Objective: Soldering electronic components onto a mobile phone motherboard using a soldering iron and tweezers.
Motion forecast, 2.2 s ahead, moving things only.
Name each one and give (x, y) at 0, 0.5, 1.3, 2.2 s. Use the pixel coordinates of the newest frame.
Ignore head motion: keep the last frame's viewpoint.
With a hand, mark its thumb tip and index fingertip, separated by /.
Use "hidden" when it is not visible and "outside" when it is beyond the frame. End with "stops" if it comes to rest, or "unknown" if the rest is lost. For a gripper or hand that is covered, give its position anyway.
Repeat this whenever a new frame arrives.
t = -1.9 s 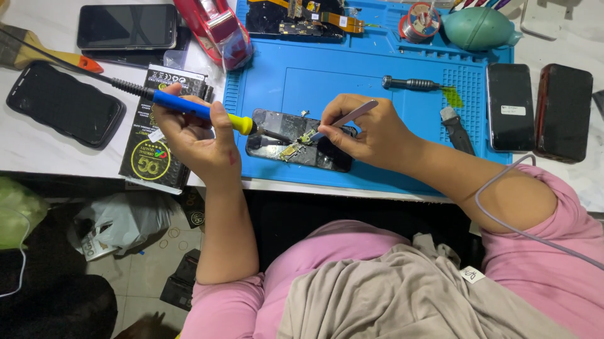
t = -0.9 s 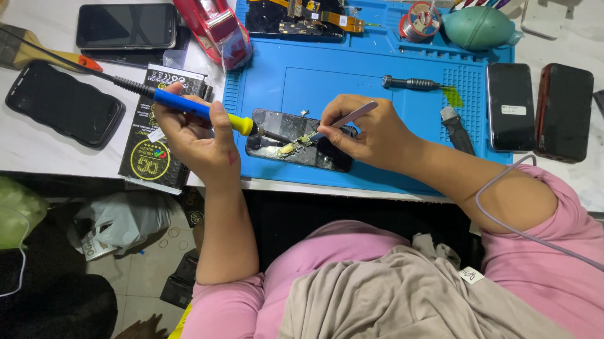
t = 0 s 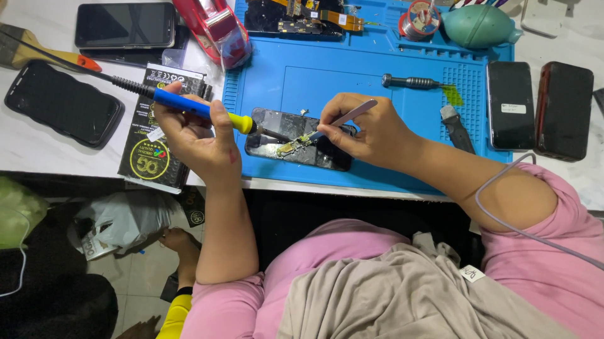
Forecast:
metal tweezers: (343, 119) (342, 121) (342, 119) (345, 106)
right hand: (322, 125)/(324, 129) (321, 125)/(323, 130) (321, 124)/(323, 129) (320, 111)/(324, 115)

